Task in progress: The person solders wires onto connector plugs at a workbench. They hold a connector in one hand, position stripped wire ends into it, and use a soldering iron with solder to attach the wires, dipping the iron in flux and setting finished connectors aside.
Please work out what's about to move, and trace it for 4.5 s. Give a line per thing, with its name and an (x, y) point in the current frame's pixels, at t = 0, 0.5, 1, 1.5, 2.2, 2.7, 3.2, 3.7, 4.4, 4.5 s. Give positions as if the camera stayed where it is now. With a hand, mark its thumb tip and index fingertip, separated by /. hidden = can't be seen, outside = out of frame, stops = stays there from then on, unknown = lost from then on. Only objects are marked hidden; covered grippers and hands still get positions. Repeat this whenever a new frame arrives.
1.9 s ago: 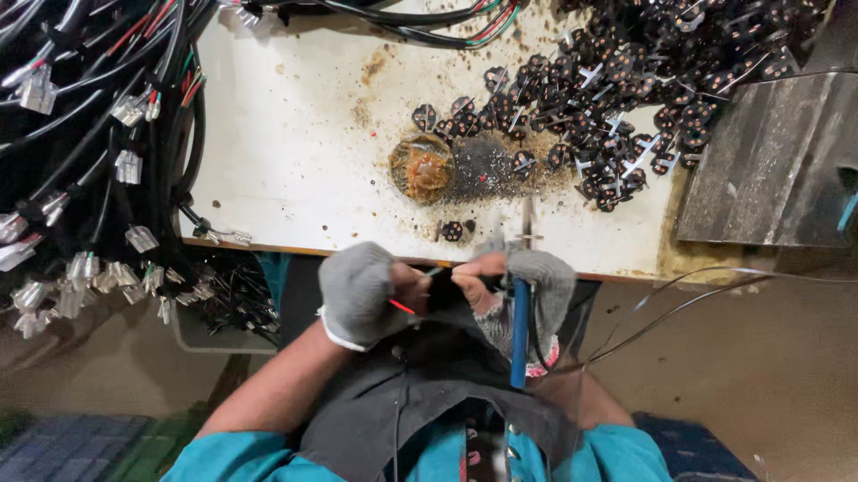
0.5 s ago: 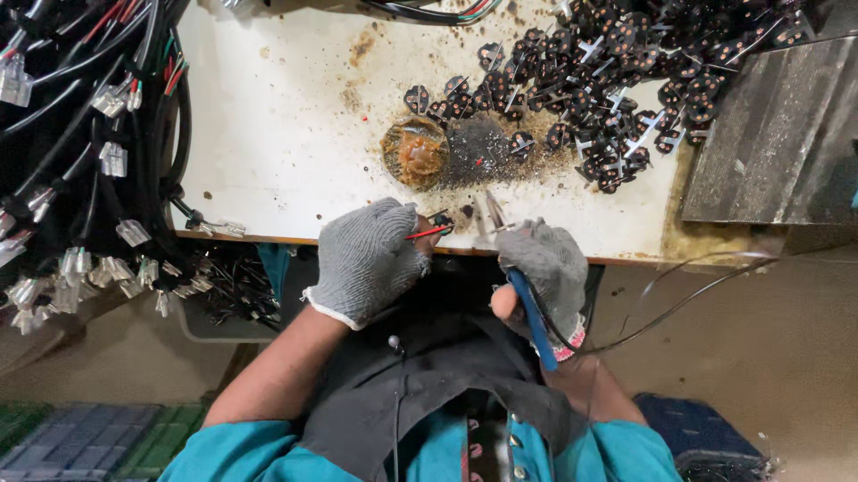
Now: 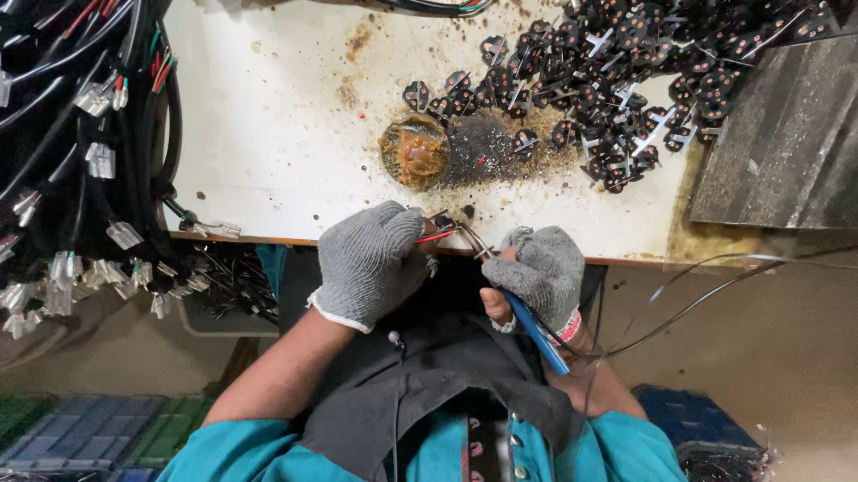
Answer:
blue-handled soldering iron: (516, 305) (513, 302) (501, 313) (502, 308) (501, 309) (505, 308) (516, 287) (521, 253) (522, 246) (526, 244)
right hand: (478, 287)/(489, 269) (479, 282)/(479, 262) (462, 275)/(484, 299) (471, 278)/(486, 290) (478, 291)/(480, 291) (475, 290)/(470, 276) (481, 269)/(494, 251) (474, 250)/(480, 231) (456, 237)/(469, 231) (453, 238)/(469, 230)

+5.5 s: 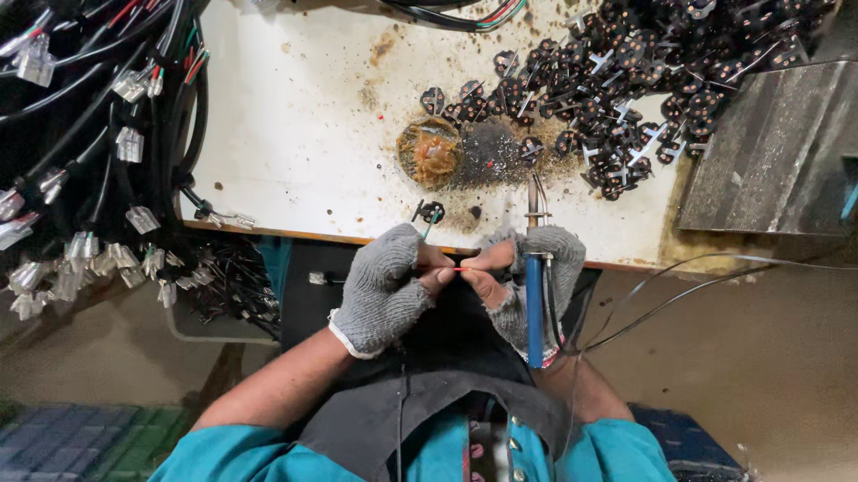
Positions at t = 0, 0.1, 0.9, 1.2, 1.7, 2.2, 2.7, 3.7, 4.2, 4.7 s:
blue-handled soldering iron: (534, 278) (532, 279) (541, 283) (544, 280) (564, 237) (553, 245) (525, 266) (492, 253) (492, 258) (501, 301)
black cable with red and green wires: (426, 265) (426, 265) (436, 261) (438, 265) (358, 167) (373, 163) (410, 270) (423, 228) (427, 225) (430, 222)
round black connector plug: (432, 212) (433, 210) (438, 211) (434, 208) (353, 101) (362, 99) (443, 232) (439, 219) stops
left hand: (450, 276)/(442, 271) (449, 276)/(442, 270) (465, 275)/(454, 266) (466, 275)/(450, 271) (390, 179)/(371, 180) (396, 174)/(382, 171) (427, 291)/(411, 282) (424, 246)/(423, 227) (433, 233)/(423, 222) (432, 236)/(421, 224)
right hand: (463, 268)/(479, 261) (463, 268)/(479, 262) (477, 264)/(487, 260) (478, 269)/(488, 262) (514, 223)/(539, 219) (498, 215)/(506, 213) (463, 255)/(476, 221) (453, 243)/(460, 215) (452, 261)/(466, 221) (471, 289)/(473, 267)

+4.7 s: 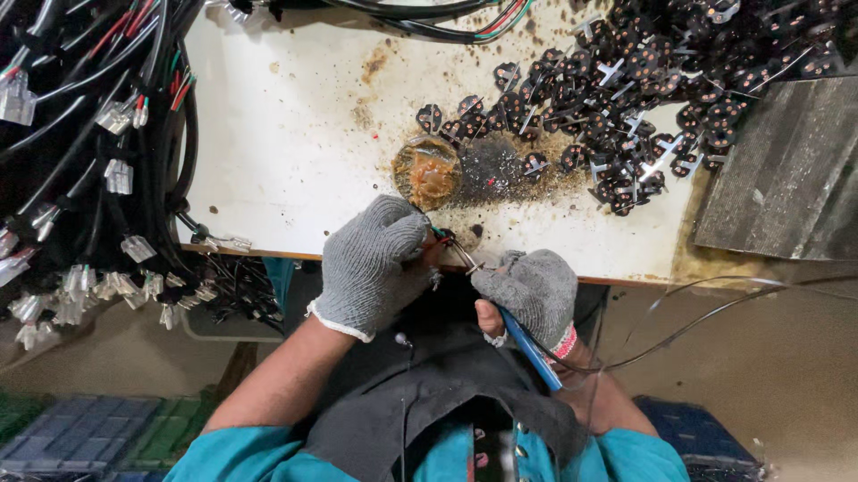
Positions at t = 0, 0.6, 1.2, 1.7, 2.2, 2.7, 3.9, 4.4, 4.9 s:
blue-handled soldering iron: (507, 316) (495, 317) (507, 317) (494, 320) (508, 319) (579, 194) (504, 276) (510, 292) (487, 282)
black cable with red and green wires: (432, 238) (432, 239) (431, 240) (433, 239) (435, 238) (434, 236) (435, 237) (436, 237) (396, 246)
round black connector plug: (535, 165) (535, 165) (535, 165) (535, 165) (535, 165) (536, 160) (481, 220) stops
left hand: (434, 252)/(422, 241) (429, 254)/(423, 241) (436, 249)/(425, 240) (432, 256)/(426, 239) (437, 249)/(426, 240) (440, 244)/(426, 242) (438, 245)/(426, 238) (438, 244)/(427, 237) (388, 272)/(384, 246)
right hand: (476, 303)/(477, 281) (478, 304)/(469, 284) (476, 302)/(473, 277) (482, 305)/(473, 290) (477, 296)/(478, 282) (526, 168)/(587, 146) (482, 243)/(483, 243) (476, 257)/(463, 237) (461, 252)/(448, 238)

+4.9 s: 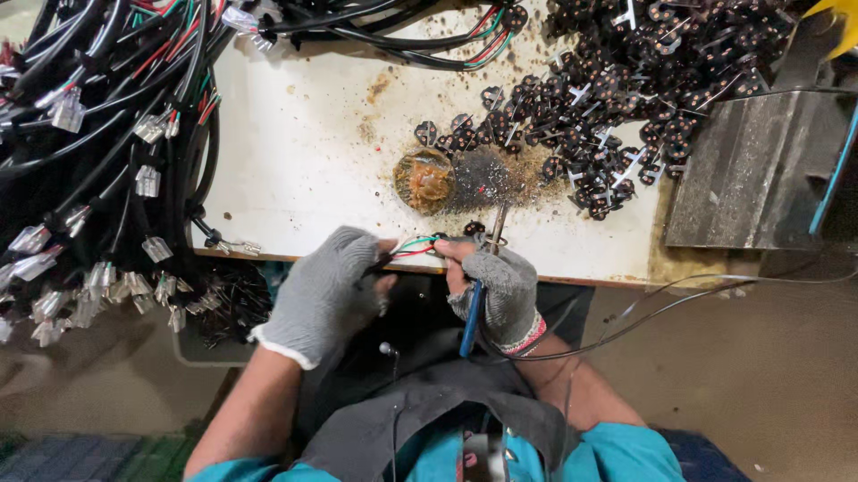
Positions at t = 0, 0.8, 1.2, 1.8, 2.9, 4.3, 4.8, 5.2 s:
blue-handled soldering iron: (480, 285) (499, 273) (503, 277) (531, 314) (521, 290) (502, 274) (519, 286) (511, 324)
black cable with red and green wires: hidden (209, 83) (20, 95) (416, 314) (426, 306) (367, 199) (426, 262) (432, 260)
round black connector plug: (473, 230) (464, 235) (461, 234) (462, 234) (462, 234) (460, 236) (449, 248) (449, 248)
left hand: (386, 278)/(383, 253) (241, 107)/(224, 119) (122, 126)/(113, 110) (384, 342)/(391, 303) (438, 322)/(426, 305) (394, 203)/(376, 200) (431, 277)/(428, 262) (435, 273)/(427, 259)
right hand: (455, 257)/(443, 243) (472, 249)/(466, 236) (462, 257)/(477, 242) (468, 310)/(468, 298) (459, 297)/(470, 286) (469, 248)/(481, 252) (465, 309)/(480, 263) (476, 316)/(483, 292)

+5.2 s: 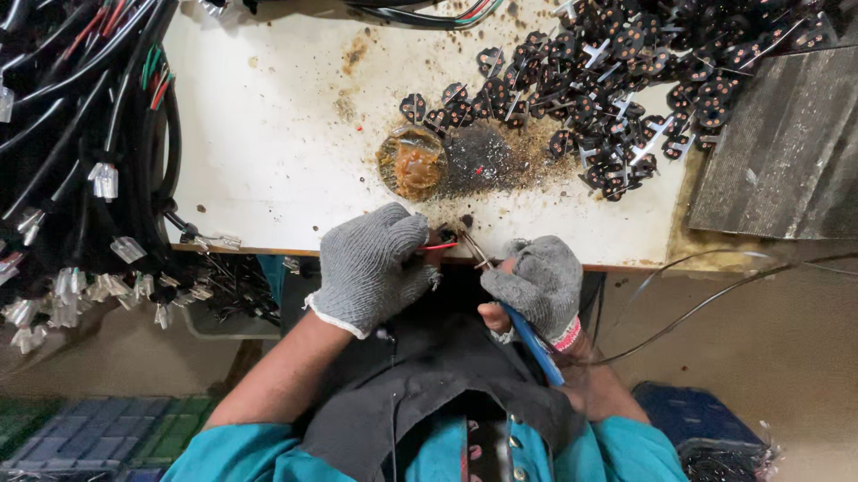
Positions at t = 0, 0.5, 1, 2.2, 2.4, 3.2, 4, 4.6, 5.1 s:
blue-handled soldering iron: (513, 313) (506, 318) (499, 313) (502, 313) (534, 292) (517, 320) (542, 290) (517, 260) (518, 270)
black cable with red and green wires: (429, 246) (434, 245) (430, 242) (432, 242) (435, 242) (436, 243) (436, 245) (440, 251) (430, 264)
left hand: (433, 259)/(423, 245) (433, 261)/(419, 245) (439, 251)/(419, 242) (445, 251)/(424, 240) (442, 247)/(425, 241) (445, 256)/(424, 243) (442, 254)/(422, 243) (443, 266)/(427, 246) (434, 277)/(426, 255)
right hand: (476, 305)/(484, 280) (483, 296)/(476, 285) (470, 279)/(484, 294) (478, 289)/(479, 280) (492, 284)/(504, 255) (491, 299)/(485, 288) (491, 282)/(500, 266) (462, 253)/(469, 234) (458, 252)/(464, 259)

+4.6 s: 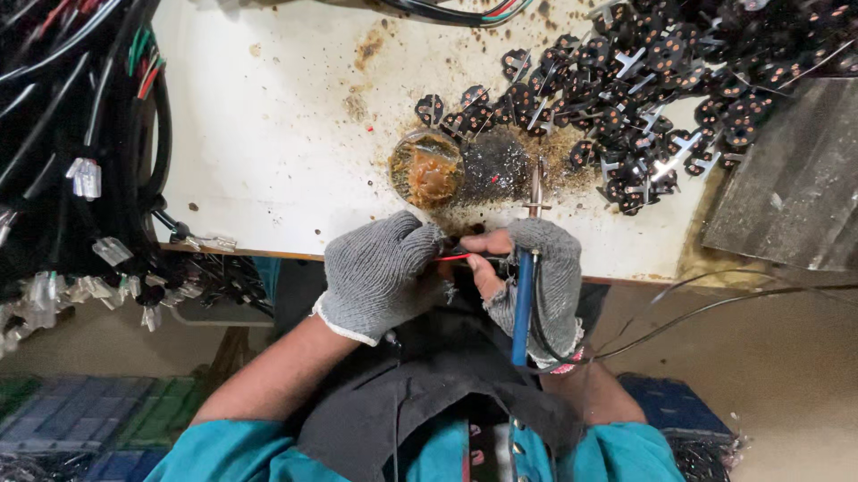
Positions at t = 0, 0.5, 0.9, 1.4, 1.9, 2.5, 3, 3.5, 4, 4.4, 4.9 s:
blue-handled soldering iron: (526, 270) (525, 280) (526, 282) (542, 318) (533, 313) (543, 290) (537, 287) (532, 286) (530, 296) (517, 289) (493, 279)
black cable with red and green wires: (445, 257) (435, 270) (437, 275) (425, 299) (424, 309) (352, 186) (351, 187) (340, 233) (406, 291) (420, 292) (418, 255)
round black connector plug: (453, 246) (459, 246) (455, 258) (438, 243) (408, 268) (353, 112) (358, 118) (330, 154) (456, 265) (471, 267) (439, 245)
left hand: (447, 272)/(432, 252) (439, 284)/(431, 262) (425, 293)/(421, 278) (441, 313)/(442, 295) (436, 309)/(424, 305) (390, 189)/(374, 188) (392, 188)/(373, 186) (381, 222)/(362, 229) (428, 317)/(419, 314) (431, 330)/(416, 311) (417, 269)/(416, 251)
right hand: (468, 260)/(477, 242) (463, 258)/(470, 265) (464, 265)/(470, 269) (473, 309)/(476, 303) (494, 301)/(478, 289) (484, 264)/(495, 258) (485, 272)/(514, 259) (475, 262)/(499, 257) (462, 284)/(477, 260) (478, 278)/(471, 258) (450, 258)/(469, 258)

